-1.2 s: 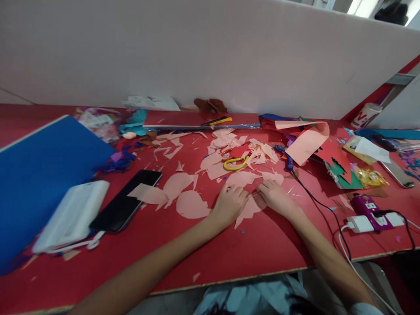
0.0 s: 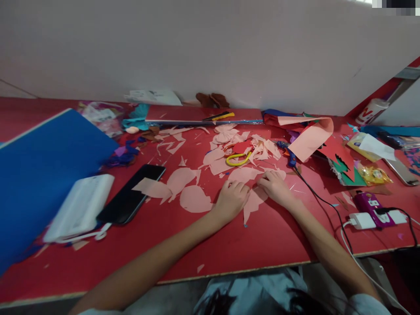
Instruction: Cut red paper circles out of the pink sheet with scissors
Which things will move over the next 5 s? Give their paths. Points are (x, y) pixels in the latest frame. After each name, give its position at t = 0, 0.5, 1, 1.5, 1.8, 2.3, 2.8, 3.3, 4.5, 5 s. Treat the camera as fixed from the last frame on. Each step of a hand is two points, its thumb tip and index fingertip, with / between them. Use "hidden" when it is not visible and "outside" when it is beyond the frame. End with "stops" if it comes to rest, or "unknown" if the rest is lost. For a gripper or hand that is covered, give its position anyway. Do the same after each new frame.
right hand: (259, 184)/(256, 186) (258, 191)/(258, 192) (260, 192)/(259, 193) (259, 191)/(261, 192) (261, 191)/(261, 191) (261, 191)/(260, 191) (266, 189)/(266, 189) (258, 190)/(260, 190) (267, 188)/(265, 189) (268, 188)/(266, 189)

